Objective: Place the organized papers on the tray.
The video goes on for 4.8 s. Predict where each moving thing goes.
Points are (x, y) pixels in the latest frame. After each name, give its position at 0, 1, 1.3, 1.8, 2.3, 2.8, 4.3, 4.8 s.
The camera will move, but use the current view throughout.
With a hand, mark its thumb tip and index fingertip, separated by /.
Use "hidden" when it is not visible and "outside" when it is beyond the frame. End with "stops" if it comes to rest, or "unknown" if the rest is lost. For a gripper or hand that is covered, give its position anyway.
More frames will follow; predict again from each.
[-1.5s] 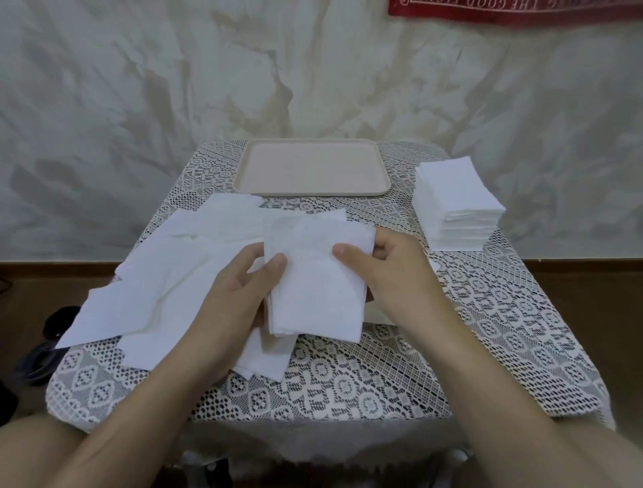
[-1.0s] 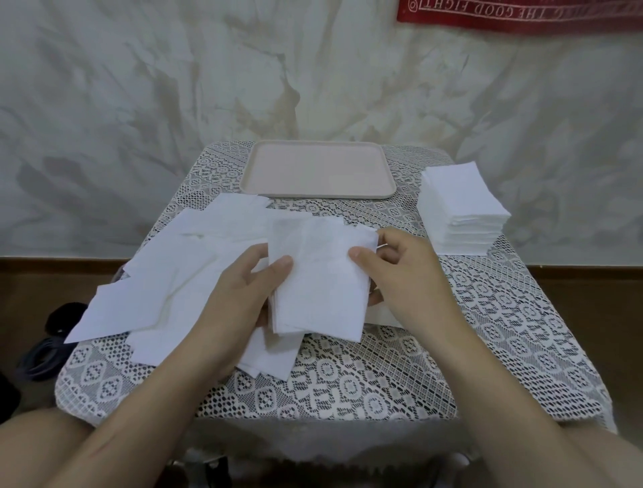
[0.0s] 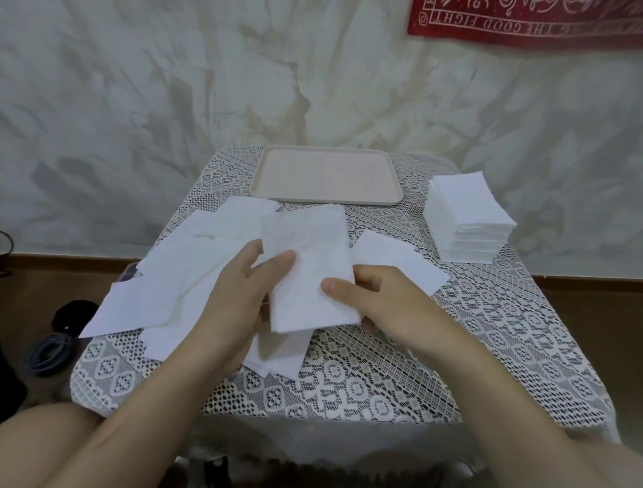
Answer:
squared bundle of white tissues: (309, 268) (324, 281) (314, 276) (320, 281) (316, 279) stops
small bunch of white tissues: (387, 262) (387, 262) (387, 262) (395, 285) (408, 277) (398, 280) (406, 284) (411, 289)
left hand: (294, 253)/(292, 243) (313, 269)/(321, 268) (308, 256)/(312, 260) (309, 262)/(313, 272) (311, 259)/(312, 268) (301, 258)/(310, 270) (307, 261)/(310, 267) (309, 259)/(311, 269)
right hand: (327, 277)/(328, 294) (367, 287)/(363, 301) (387, 283)/(386, 275) (366, 279)/(375, 270) (404, 268)/(403, 266) (400, 282)/(419, 249) (405, 271)/(408, 271) (399, 278)/(417, 274)

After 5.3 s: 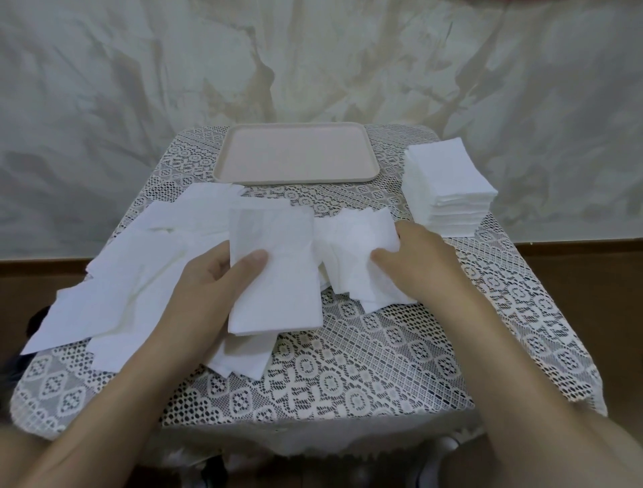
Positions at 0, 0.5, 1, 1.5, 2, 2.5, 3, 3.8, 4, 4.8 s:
squared bundle of white tissues: (274, 270) (274, 270) (274, 269) (275, 269) (273, 269) (279, 270) (275, 266) (285, 274) (288, 274) (293, 279)
small bunch of white tissues: (369, 262) (375, 261) (372, 265) (386, 280) (382, 276) (329, 272) (323, 264) (318, 276) (318, 276) hidden
left hand: (259, 253)/(273, 259) (265, 248)/(274, 254) (260, 252)/(273, 257) (261, 249)/(274, 255) (257, 248)/(266, 245) (254, 248)/(274, 242) (256, 253)/(273, 241) (258, 252)/(279, 251) (257, 252)/(276, 251) (260, 258)/(278, 245)
right hand: (378, 246)/(385, 246) (382, 250)/(392, 250) (382, 254)/(397, 266) (405, 257)/(410, 275) (390, 257)/(386, 257) (326, 250)/(324, 251) (324, 245)/(318, 241) (319, 254)/(313, 253) (324, 251)/(320, 242) (314, 247)/(309, 255)

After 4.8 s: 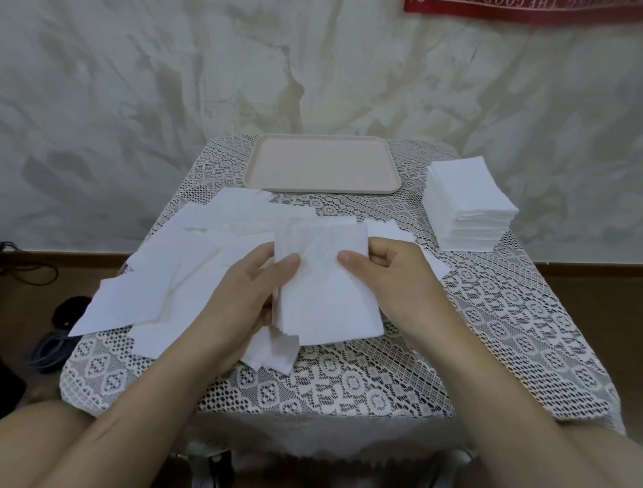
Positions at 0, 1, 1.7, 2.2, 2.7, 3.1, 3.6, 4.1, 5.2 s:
squared bundle of white tissues: (321, 282) (313, 267) (293, 234) (289, 249) (290, 242) (314, 315) (319, 269) (307, 265) (305, 263)
small bunch of white tissues: (401, 235) (401, 235) (401, 235) (401, 235) (401, 235) (401, 235) (401, 235) (401, 235) (397, 259)
left hand: (294, 260)/(308, 249) (294, 255)/(298, 241) (271, 246)/(265, 202) (282, 262)/(269, 223) (267, 236)/(268, 214) (307, 276)/(293, 265) (300, 245)/(308, 234) (296, 243)/(297, 245) (295, 243)/(295, 237)
right hand: (343, 253)/(337, 260) (332, 251)/(346, 249) (323, 234)/(325, 205) (309, 266)/(314, 224) (312, 254)/(318, 223) (311, 283)/(306, 279) (339, 245)/(331, 258) (360, 253)/(351, 281) (397, 258)/(416, 253)

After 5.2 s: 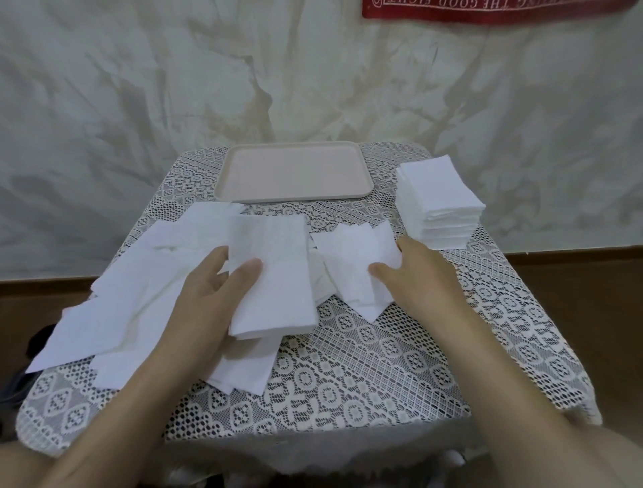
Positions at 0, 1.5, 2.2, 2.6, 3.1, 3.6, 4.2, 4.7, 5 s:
small bunch of white tissues: (366, 265) (358, 300) (361, 267) (365, 269) (367, 269) (368, 247) (300, 283) (304, 289) (305, 286)
left hand: (259, 257)/(261, 250) (256, 258)/(260, 257) (250, 261)/(253, 260) (249, 261)/(258, 250) (250, 260)/(259, 250) (247, 262)/(253, 253) (247, 253)/(257, 245) (261, 261)/(261, 246) (256, 254)/(258, 242)
right hand: (370, 263)/(390, 256) (352, 270)/(371, 278) (379, 247)/(386, 250) (374, 253)/(379, 255) (377, 253)/(378, 248) (378, 238)/(372, 241) (303, 252)/(320, 264) (303, 257)/(320, 279) (313, 259)/(328, 279)

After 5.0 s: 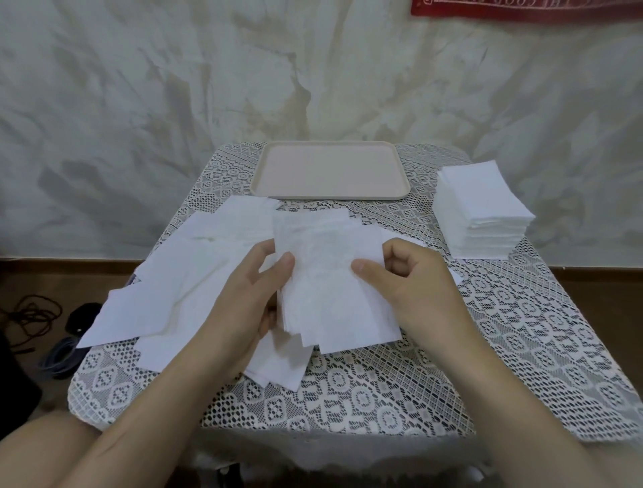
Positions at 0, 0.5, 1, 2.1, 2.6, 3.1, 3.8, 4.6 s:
squared bundle of white tissues: (315, 274) (319, 275) (323, 276) (326, 277) (301, 252) (302, 246) (300, 267) (312, 284)
left hand: (298, 252)/(298, 239) (290, 259)/(298, 242) (297, 264)/(301, 244) (302, 268)/(299, 246) (286, 246)/(288, 241) (293, 256)/(276, 214) (284, 257)/(282, 229) (298, 275)/(301, 246)
right hand: (354, 260)/(369, 281) (360, 263)/(365, 278) (353, 256)/(361, 272) (338, 251)/(354, 264) (326, 290)/(325, 296) (321, 253)/(325, 231) (320, 283)/(323, 246) (321, 287)/(316, 249)

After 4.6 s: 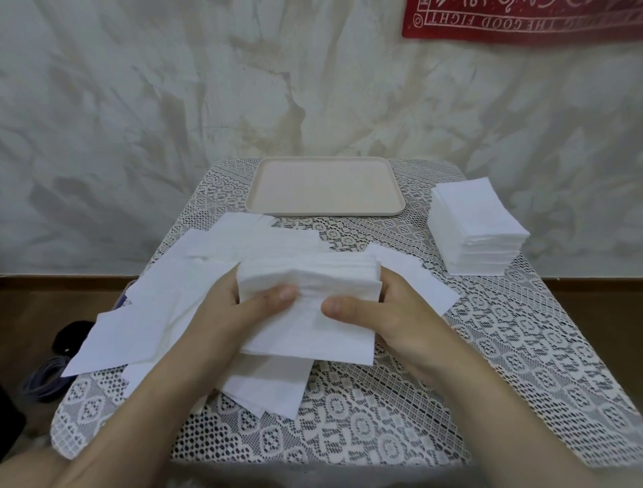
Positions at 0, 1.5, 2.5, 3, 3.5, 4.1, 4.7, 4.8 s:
squared bundle of white tissues: (308, 307) (324, 285) (318, 301) (303, 295) (300, 295) (281, 290) (279, 293) (278, 294)
small bunch of white tissues: (411, 274) (411, 274) (411, 274) (390, 287) (386, 274) (381, 238) (361, 316) (360, 317)
left hand: (294, 299)/(297, 267) (305, 270)/(301, 259) (313, 291)/(312, 274) (301, 284)/(302, 272) (299, 286)/(299, 273) (274, 277)/(282, 262) stops
right hand: (318, 312)/(312, 271) (345, 284)/(339, 283) (338, 288)/(335, 299) (391, 293)/(412, 287) (400, 283)/(403, 287) (411, 236)/(409, 247) (353, 295)/(372, 297) (355, 300)/(372, 294)

